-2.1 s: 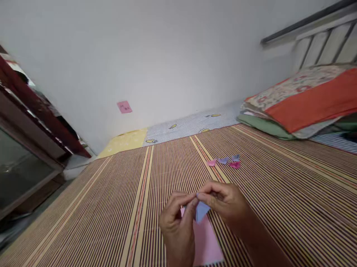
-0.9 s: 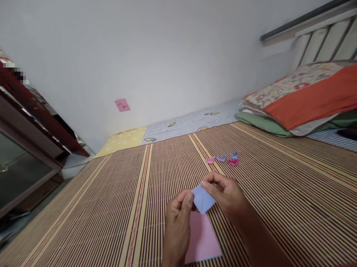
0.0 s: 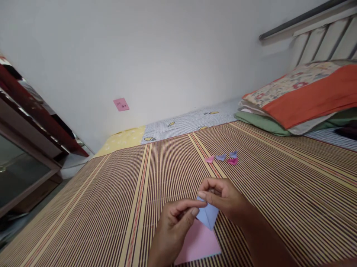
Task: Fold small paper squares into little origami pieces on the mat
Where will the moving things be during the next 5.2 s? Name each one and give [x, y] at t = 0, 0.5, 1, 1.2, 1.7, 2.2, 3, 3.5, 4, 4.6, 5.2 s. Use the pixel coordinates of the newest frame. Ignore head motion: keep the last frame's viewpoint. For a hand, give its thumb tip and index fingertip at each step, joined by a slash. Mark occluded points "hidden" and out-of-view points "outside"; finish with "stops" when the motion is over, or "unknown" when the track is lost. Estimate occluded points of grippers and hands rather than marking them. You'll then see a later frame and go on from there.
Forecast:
light blue folded paper: [208, 213] [201, 203] [189, 194] [189, 194] [190, 195] [191, 195] [189, 195] [190, 196] [194, 197] stops
left hand: [198, 207]/[204, 201] [201, 215]/[200, 199] [190, 206]/[187, 190] [188, 203]/[186, 189] [192, 201]/[190, 188] [187, 194]/[191, 186] [187, 190]/[187, 195] [186, 190]/[186, 199] [191, 191]/[190, 198] [194, 194]/[186, 190] [187, 188]/[192, 190]
right hand: [197, 192]/[202, 200] [199, 180]/[195, 183] [200, 196]/[195, 192] [197, 195]/[194, 193] [190, 195]/[188, 200] [195, 186]/[196, 193] [193, 187]/[199, 196] [190, 189]/[191, 192] [193, 187]/[193, 191] [198, 185]/[199, 191] [195, 186]/[196, 190]

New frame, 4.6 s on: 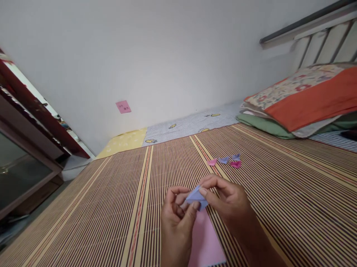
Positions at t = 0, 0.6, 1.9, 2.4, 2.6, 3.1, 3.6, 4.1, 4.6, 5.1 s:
light blue folded paper: [197, 198] [197, 200] [199, 201] [199, 202] [200, 204] [192, 199] [194, 199] [195, 197] [196, 199] [199, 207]
left hand: [198, 198]/[189, 194] [191, 192]/[196, 194] [202, 196]/[203, 198] [197, 196]/[201, 200] [200, 195]/[203, 200] [189, 192]/[191, 195] [190, 192]/[197, 199] [190, 193]/[187, 196] [191, 195]/[189, 195] [195, 194]/[192, 193]
right hand: [202, 189]/[203, 195] [200, 189]/[200, 194] [204, 194]/[209, 201] [200, 194]/[201, 195] [202, 193]/[205, 200] [196, 194]/[202, 202] [197, 192]/[204, 209] [198, 190]/[202, 204] [197, 193]/[201, 206] [196, 196]/[204, 213]

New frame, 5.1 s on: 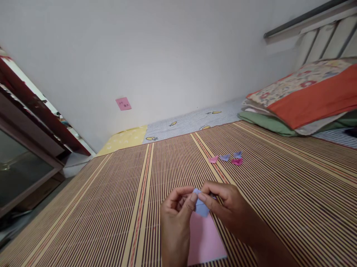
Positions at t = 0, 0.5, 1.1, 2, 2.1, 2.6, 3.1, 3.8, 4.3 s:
light blue folded paper: [201, 204] [196, 201] [195, 199] [194, 193] [193, 193] [197, 194] [202, 197] [202, 210] [205, 209]
left hand: [197, 191]/[194, 190] [189, 190]/[192, 199] [189, 190]/[191, 194] [190, 191]/[189, 195] [189, 191]/[188, 196] [189, 190]/[182, 191] [196, 191]/[200, 195] [208, 195]/[218, 212] [199, 196]/[204, 203]
right hand: [198, 193]/[206, 210] [198, 193]/[206, 207] [201, 189]/[207, 205] [201, 185]/[201, 200] [201, 185]/[201, 200] [204, 185]/[203, 192] [202, 187]/[201, 193] [204, 189]/[208, 201] [203, 191]/[207, 202]

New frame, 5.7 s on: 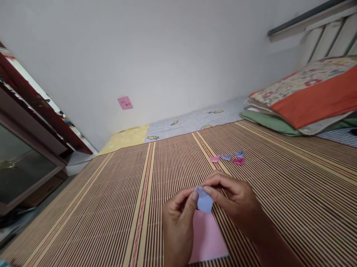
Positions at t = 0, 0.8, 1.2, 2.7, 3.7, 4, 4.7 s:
light blue folded paper: [204, 200] [202, 204] [202, 206] [191, 199] [195, 198] [196, 199] [189, 195]
left hand: [198, 193]/[201, 187] [196, 192]/[199, 192] [196, 192]/[199, 194] [186, 193]/[196, 199] [196, 197]/[197, 195] [195, 196]/[198, 197] [185, 190]/[187, 194]
right hand: [205, 187]/[203, 193] [202, 189]/[203, 196] [200, 188]/[199, 192] [194, 196]/[198, 208] [197, 196]/[201, 205] [198, 197]/[201, 205] [195, 190]/[196, 191]

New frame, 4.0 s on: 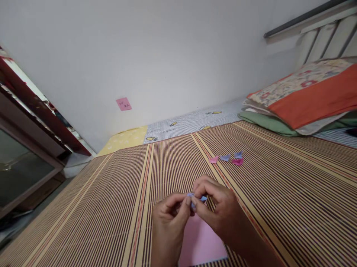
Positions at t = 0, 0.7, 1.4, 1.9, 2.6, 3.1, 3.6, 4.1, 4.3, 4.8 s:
light blue folded paper: [194, 201] [187, 197] [194, 204] [198, 192] [197, 193] [196, 194] [197, 194] [196, 197] [195, 198] [195, 202]
left hand: [193, 198]/[196, 200] [183, 193]/[185, 196] [195, 198]/[201, 205] [194, 196]/[191, 195] [196, 195]/[193, 199] [191, 194]/[182, 192] [190, 192]/[195, 197] [196, 195]/[198, 194] [195, 196]/[198, 196] [202, 198]/[202, 210]
right hand: [196, 199]/[199, 208] [193, 193]/[194, 193] [196, 197]/[197, 205] [204, 184]/[204, 191] [205, 186]/[205, 193] [203, 186]/[203, 193] [205, 187]/[206, 195] [199, 187]/[201, 195] [199, 188]/[200, 198] [198, 192]/[202, 203]

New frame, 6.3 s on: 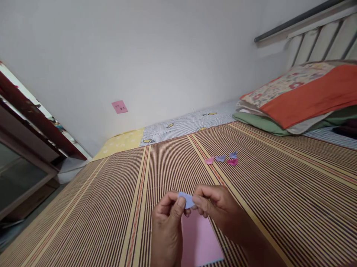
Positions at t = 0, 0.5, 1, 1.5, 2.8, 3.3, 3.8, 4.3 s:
light blue folded paper: [187, 200] [190, 197] [196, 196] [195, 199] [190, 196] [192, 199] [189, 198] [188, 197]
left hand: [184, 197]/[187, 205] [186, 196]/[187, 201] [192, 195]/[194, 203] [184, 194]/[191, 205] [187, 195]/[190, 194] [191, 196]/[196, 197] [184, 196]/[186, 197] [184, 198]/[186, 195]
right hand: [192, 197]/[197, 214] [194, 195]/[197, 210] [199, 186]/[202, 199] [197, 186]/[200, 199] [196, 192]/[197, 202] [196, 192]/[196, 202] [197, 194]/[196, 201] [199, 195]/[196, 200]

